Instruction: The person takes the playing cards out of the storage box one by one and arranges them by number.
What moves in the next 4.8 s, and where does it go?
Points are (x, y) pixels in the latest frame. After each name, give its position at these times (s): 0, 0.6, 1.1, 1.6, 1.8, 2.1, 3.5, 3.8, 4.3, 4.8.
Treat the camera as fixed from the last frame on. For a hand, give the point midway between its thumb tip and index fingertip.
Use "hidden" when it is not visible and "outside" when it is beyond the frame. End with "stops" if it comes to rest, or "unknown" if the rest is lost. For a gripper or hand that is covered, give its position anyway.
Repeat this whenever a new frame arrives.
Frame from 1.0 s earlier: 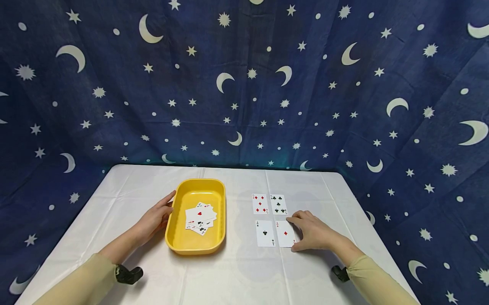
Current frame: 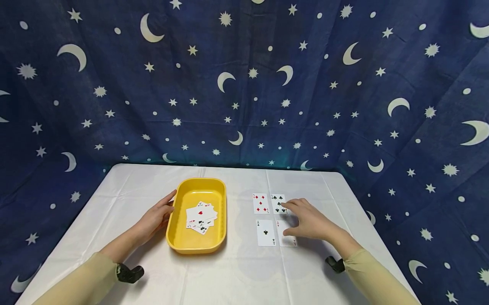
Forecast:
right hand: (284, 220) (248, 202) (216, 197) (205, 203) (203, 207) (204, 213) (202, 221) (197, 220) stops

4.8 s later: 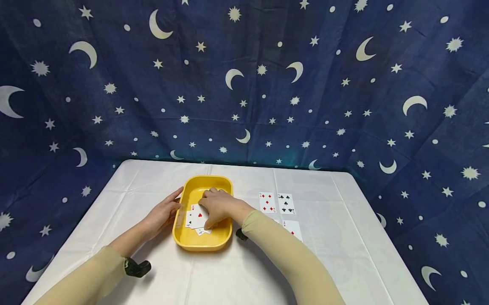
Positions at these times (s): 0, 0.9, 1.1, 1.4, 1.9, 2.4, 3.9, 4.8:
ace of hearts card: (200, 215) (215, 201) (224, 199) (243, 198) (276, 207) (300, 216) (314, 234) (314, 234)
right hand: (203, 219) (217, 203) (227, 199) (246, 199) (279, 207) (303, 217) (318, 235) (318, 233)

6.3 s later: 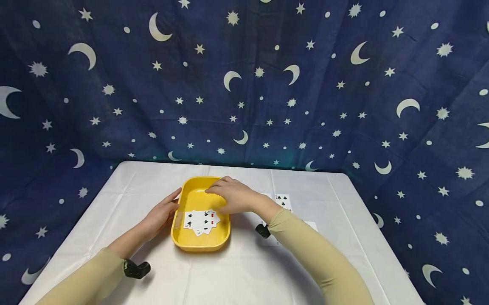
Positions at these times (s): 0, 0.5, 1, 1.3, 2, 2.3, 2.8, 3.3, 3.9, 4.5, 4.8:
four of spades card: (197, 219) (197, 220) (196, 220) (199, 219) (199, 219) (199, 219) (199, 219) (199, 220) (200, 219) (205, 211) (212, 206)
right hand: (213, 203) (203, 220) (204, 226) (207, 227) (204, 219) (204, 220) (203, 222) (203, 223) (203, 221) (206, 212) (215, 207)

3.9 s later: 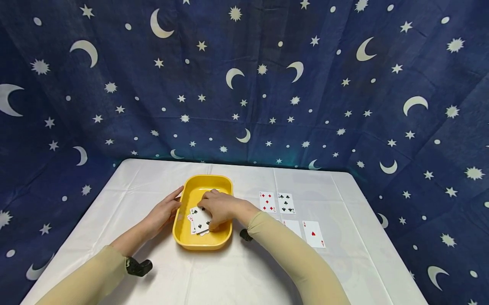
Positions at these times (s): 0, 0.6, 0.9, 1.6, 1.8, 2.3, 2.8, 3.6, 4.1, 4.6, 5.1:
four of spades card: (202, 218) (207, 209) (214, 205) (257, 209) (265, 220) (275, 245) (274, 264) (276, 269) stops
right hand: (205, 219) (207, 211) (216, 206) (260, 210) (269, 221) (279, 245) (278, 265) (281, 271) (279, 267) (264, 231) (223, 210)

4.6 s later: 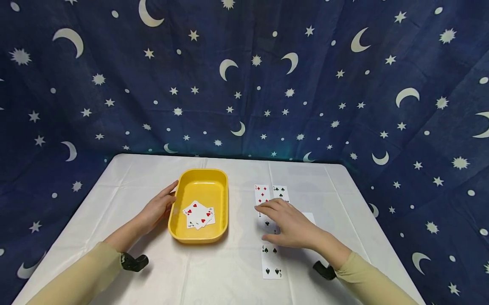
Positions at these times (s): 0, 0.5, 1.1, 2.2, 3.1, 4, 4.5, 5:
four of hearts card: (198, 213) (198, 213) (198, 213) (199, 216) (200, 218) (201, 208) (222, 198) (262, 208)
right hand: (260, 224) (219, 204) (201, 207) (203, 215) (203, 219) (203, 210) (225, 198) (265, 207)

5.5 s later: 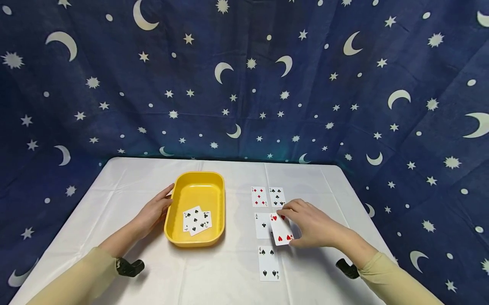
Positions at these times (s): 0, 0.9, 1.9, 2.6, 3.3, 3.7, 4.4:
four of hearts card: (281, 229) (293, 261) stops
right hand: (286, 229) (298, 262) (297, 263) (285, 222) (224, 198) (206, 208) (201, 222)

